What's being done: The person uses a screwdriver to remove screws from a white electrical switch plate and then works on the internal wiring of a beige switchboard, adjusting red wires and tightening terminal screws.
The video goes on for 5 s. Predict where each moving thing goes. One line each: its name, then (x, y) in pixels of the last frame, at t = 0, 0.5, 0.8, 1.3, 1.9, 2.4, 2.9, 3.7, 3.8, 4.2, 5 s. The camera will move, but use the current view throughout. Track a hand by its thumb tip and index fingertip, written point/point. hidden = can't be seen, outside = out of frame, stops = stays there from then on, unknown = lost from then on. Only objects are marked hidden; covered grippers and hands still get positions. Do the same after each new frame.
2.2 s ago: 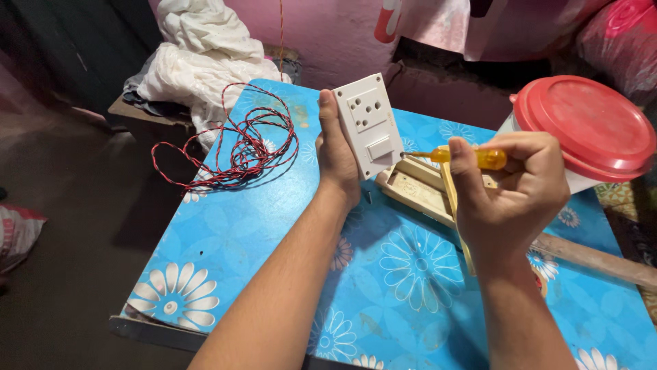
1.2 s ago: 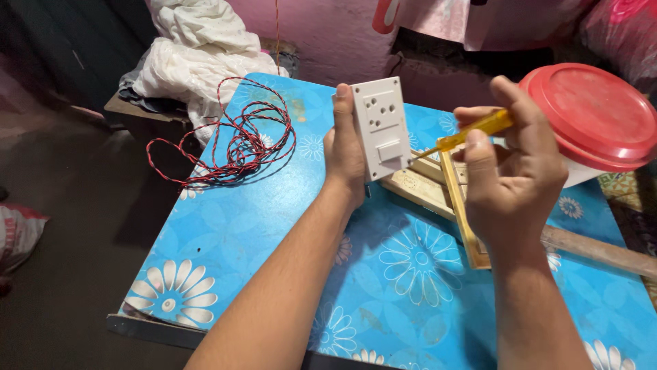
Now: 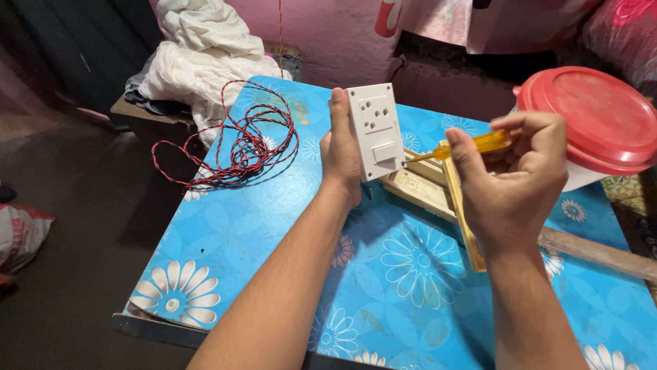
white switch and socket box: (375, 131) (373, 135) (370, 132) (379, 137) (374, 132) (378, 133) (375, 130) (370, 118) (376, 118) (369, 115) (379, 121)
yellow-handled screwdriver: (459, 148) (450, 155) (452, 153) (456, 161) (447, 153) (456, 155) (433, 161) (415, 147) (419, 152) (452, 151) (437, 159)
left hand: (335, 92)/(385, 114) (337, 94)/(380, 117) (332, 92)/(380, 112) (346, 94)/(389, 122) (338, 94)/(384, 117) (342, 94)/(387, 119) (334, 89)/(386, 108) (317, 82)/(382, 92) (329, 79)/(390, 98) (316, 84)/(384, 91) (365, 90)/(395, 104)
right hand: (453, 127)/(494, 127) (452, 134)/(481, 144) (456, 132)/(467, 130) (446, 142)/(475, 162) (447, 148)/(457, 110) (450, 141)/(481, 145) (469, 173)/(455, 156) (452, 139)/(458, 129) (457, 145)/(476, 139) (439, 161)/(470, 151) (443, 153)/(481, 169)

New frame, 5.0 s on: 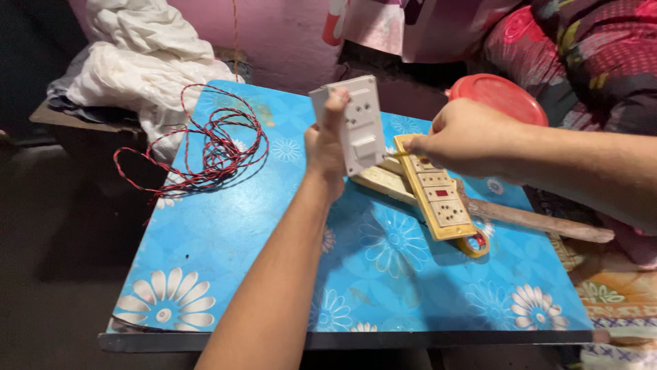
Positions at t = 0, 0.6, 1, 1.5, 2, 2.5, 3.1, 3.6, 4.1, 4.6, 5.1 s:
white switch and socket box: (354, 122) (353, 123) (342, 118) (336, 112) (334, 111) (351, 120) (338, 118) (348, 132) (319, 131) (305, 134) (307, 139)
yellow-handled screwdriver: (406, 153) (388, 153) (396, 141) (393, 136) (381, 137) (420, 154) (429, 133) (395, 137) (449, 110) (455, 125) (450, 132)
left hand: (345, 94)/(365, 107) (335, 93)/(362, 110) (322, 91)/(351, 100) (305, 86)/(349, 85) (306, 89)/(343, 96) (338, 98)/(357, 108) (307, 90)/(354, 100) (326, 100)/(351, 113) (298, 96)/(313, 107) (284, 100)/(294, 92) (285, 101)/(293, 98)
right hand: (411, 148)/(440, 160) (420, 143)/(423, 137) (430, 145)/(431, 140) (410, 138)/(437, 146) (409, 136)/(421, 133) (413, 141)/(435, 171) (442, 114)/(426, 130) (390, 143)/(383, 139) (447, 118)/(431, 126) (448, 129)/(440, 131) (438, 130)/(435, 136)

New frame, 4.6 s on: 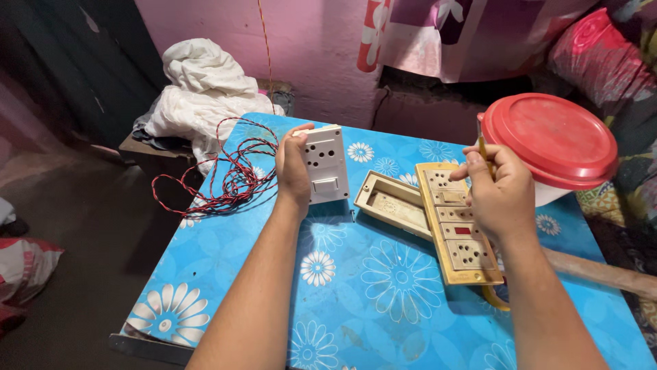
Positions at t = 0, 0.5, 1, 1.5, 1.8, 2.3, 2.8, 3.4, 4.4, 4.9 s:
white switch and socket box: (322, 165) (325, 170) (325, 171) (330, 178) stops
yellow-handled screwdriver: (483, 150) (476, 159) (484, 162) (469, 189) (471, 192) (471, 189) (496, 179) (482, 177) hidden hidden
beige switchboard panel with red wiring: (459, 223) (459, 223) (459, 223) (460, 217) (462, 218) (461, 218) (470, 194) (453, 197) (451, 210) (449, 190)
left hand: (300, 135)/(313, 126) (302, 135)/(314, 131) (308, 133)/(318, 153) (318, 147)/(314, 152) (318, 155)/(313, 158) (364, 162)/(366, 159) (356, 155)/(356, 146) (394, 182)/(394, 170) (404, 183)/(396, 152) (376, 149)/(382, 155)
right hand: (474, 155)/(467, 157) (461, 157)/(460, 162) (466, 163)/(471, 170) (427, 216)/(466, 196) (426, 229)/(475, 207) (433, 224)/(462, 209) (453, 200)/(465, 182) (446, 212)/(454, 163) (477, 218)/(438, 199) (512, 156)/(468, 164)

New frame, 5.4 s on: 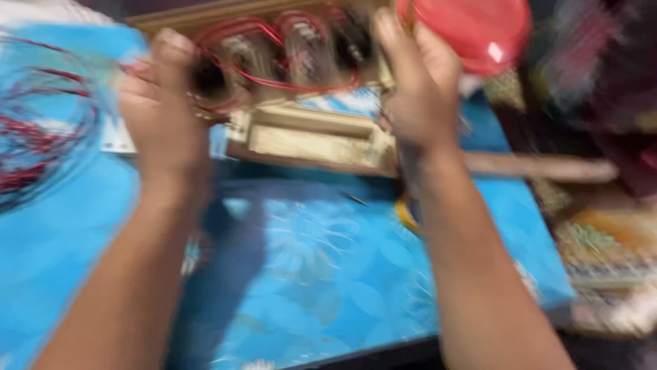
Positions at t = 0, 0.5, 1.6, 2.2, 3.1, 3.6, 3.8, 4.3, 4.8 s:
yellow-handled screwdriver: (409, 12) (432, 39) (412, 45) (412, 45) (413, 44) (396, 48) stops
beige switchboard panel with red wiring: (277, 53) (308, 79) (304, 79) (303, 78) (309, 75) (294, 75) stops
left hand: (185, 29)/(198, 50) (198, 73)/(237, 82) (207, 61)/(239, 81) (209, 63)/(232, 79) (187, 57)/(224, 79) (170, 53)/(220, 68) (170, 50)/(212, 80) (175, 57)/(213, 75) (180, 55)/(211, 80)
right hand: (393, 20)/(380, 38) (416, 36)/(397, 61) (409, 55)/(392, 77) (406, 59)/(392, 89) (414, 56)/(386, 67) (401, 61)/(377, 80) (402, 59)/(376, 75) (401, 56)/(375, 74) (402, 57)/(381, 83)

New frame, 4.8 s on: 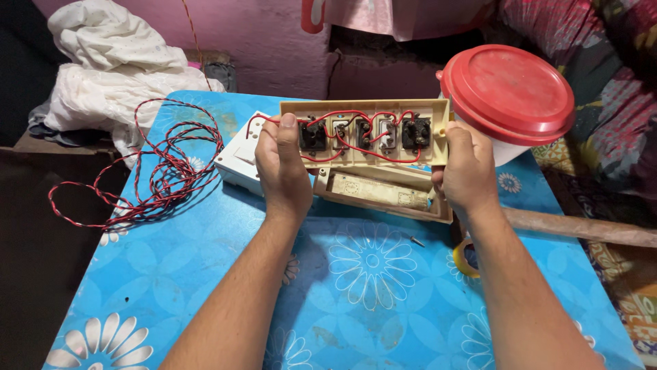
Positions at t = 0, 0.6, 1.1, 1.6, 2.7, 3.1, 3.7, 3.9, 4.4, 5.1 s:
yellow-handled screwdriver: (452, 115) (450, 116) (451, 115) (448, 117) (445, 116) (445, 118) (452, 116) (470, 111) (460, 115) (495, 107)
beige switchboard panel with red wiring: (364, 134) (366, 134) (365, 132) (363, 132) (361, 135) (361, 134) (367, 132) (379, 131) (370, 146) (358, 161)
left hand: (286, 118)/(299, 135) (290, 116)/(301, 137) (289, 118)/(304, 121) (290, 118)/(303, 119) (293, 116)/(305, 131) (288, 115)/(303, 126) (305, 115)/(313, 121) (298, 110)/(335, 117) (290, 100)/(347, 126) (299, 115)/(319, 145)
right hand: (455, 124)/(434, 142) (454, 124)/(429, 140) (453, 125)/(430, 140) (449, 127)/(428, 143) (445, 125)/(425, 141) (444, 127)/(422, 140) (453, 123)/(428, 135) (466, 119)/(442, 136) (456, 123)/(440, 144) (484, 124)/(480, 109)

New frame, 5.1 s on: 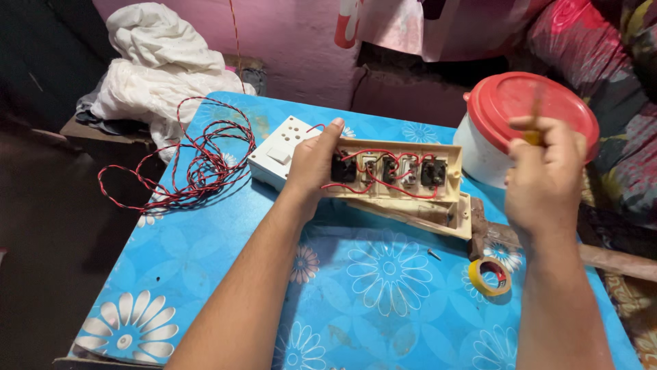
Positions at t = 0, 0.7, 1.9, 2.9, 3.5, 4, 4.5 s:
yellow-handled screwdriver: (534, 128) (529, 126) (501, 130) (479, 139) (489, 135) stops
left hand: (338, 122)/(353, 152) (339, 119)/(362, 143) (334, 111)/(365, 130) (403, 180)/(401, 174) (401, 188)/(395, 186) (405, 183)/(395, 183) (404, 181)/(395, 176)
right hand: (521, 144)/(518, 129) (533, 132)/(530, 119) (493, 141)/(470, 142) (466, 143)/(451, 155) (474, 139)/(459, 143) (472, 140)/(458, 145) (470, 141)/(458, 149)

